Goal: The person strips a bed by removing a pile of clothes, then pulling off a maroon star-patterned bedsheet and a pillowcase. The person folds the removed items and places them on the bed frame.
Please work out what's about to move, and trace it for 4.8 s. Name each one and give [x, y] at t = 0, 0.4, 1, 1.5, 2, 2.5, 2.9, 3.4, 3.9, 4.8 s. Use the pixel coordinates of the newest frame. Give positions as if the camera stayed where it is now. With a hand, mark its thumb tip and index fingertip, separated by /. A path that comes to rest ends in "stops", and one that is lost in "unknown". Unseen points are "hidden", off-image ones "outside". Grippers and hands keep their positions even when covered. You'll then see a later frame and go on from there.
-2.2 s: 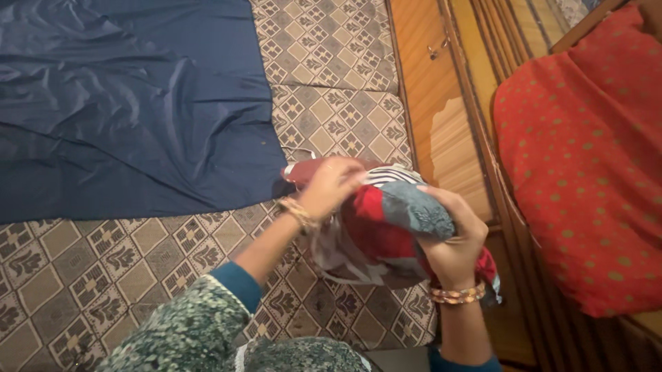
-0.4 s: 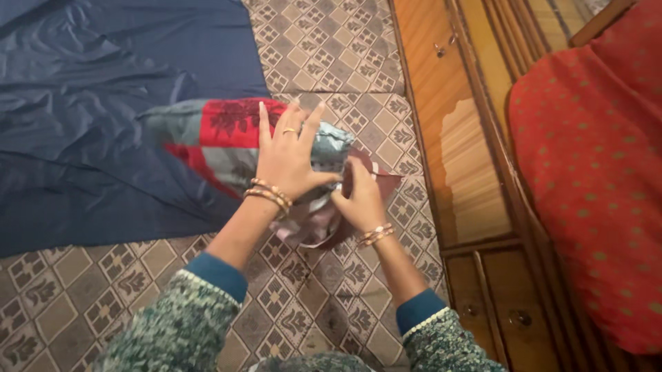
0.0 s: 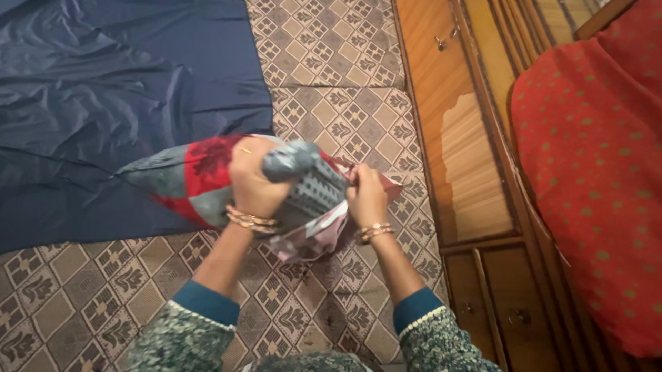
red and grey patchwork pillow: [233, 176] [232, 126] [308, 127] [308, 127] [308, 127] [308, 127] [301, 142] [289, 147] [281, 184] [281, 184]
maroon and white pillowcase: [326, 227] [327, 233] [335, 205] [343, 199] [353, 210] [351, 219] [355, 212] [332, 202] [325, 238] [295, 246]
left hand: [302, 165]/[288, 150] [164, 39]/[46, 10] [282, 187]/[270, 163] [302, 191]/[290, 167] [299, 244]/[296, 229] [300, 221]/[303, 213] [324, 194]/[322, 181] [324, 211]/[321, 195] [290, 235]/[286, 233] [236, 241]/[248, 243]
right hand: [353, 185]/[355, 178] [393, 164]/[396, 161] [392, 187]/[392, 182] [337, 194]/[345, 154] [318, 222]/[305, 212] [362, 234]/[376, 222] [348, 221]/[334, 218] [302, 177]/[292, 174] [350, 267]/[362, 255] [345, 272]/[354, 276]

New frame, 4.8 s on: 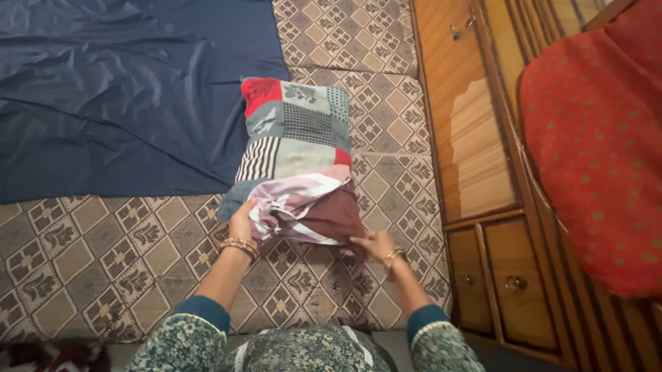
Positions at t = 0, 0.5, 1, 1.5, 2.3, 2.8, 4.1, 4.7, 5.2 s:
red and grey patchwork pillow: [295, 139] [295, 139] [295, 139] [295, 139] [295, 139] [295, 139] [499, 31] [585, 19] [585, 10]
maroon and white pillowcase: [308, 210] [334, 238] [204, 241] outside outside outside hidden hidden hidden
left hand: [254, 198]/[265, 201] [334, 261]/[325, 203] [166, 217]/[179, 217] outside [14, 262]/[35, 266] [215, 161]/[216, 176] [415, 19]/[428, 39] [332, 110]/[328, 113] [270, 151]/[267, 161]
right hand: [353, 239]/[361, 245] [307, 230]/[320, 235] [234, 257]/[240, 205] [88, 297]/[83, 253] [217, 237]/[219, 206] [333, 180]/[342, 161] [557, 7]/outside [551, 1]/outside outside

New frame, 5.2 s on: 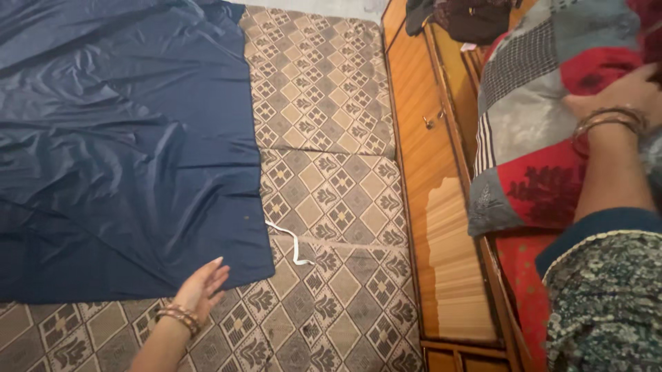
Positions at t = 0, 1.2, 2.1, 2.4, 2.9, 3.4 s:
red and grey patchwork pillow: [559, 124] [540, 113] [428, 140] stops
navy blue sheet: [124, 150] [124, 150] [124, 150] outside outside outside
left hand: [218, 259]/[220, 262] [276, 234]/[280, 232] [163, 300]/[164, 289] [107, 353]/[104, 341] [128, 343]/[98, 301] outside/[180, 370]
right hand: [569, 99]/[645, 69] [543, 78]/[591, 33] [279, 261]/[289, 236] [261, 269]/[279, 267] [302, 257]/[312, 266] [407, 364]/[418, 360]

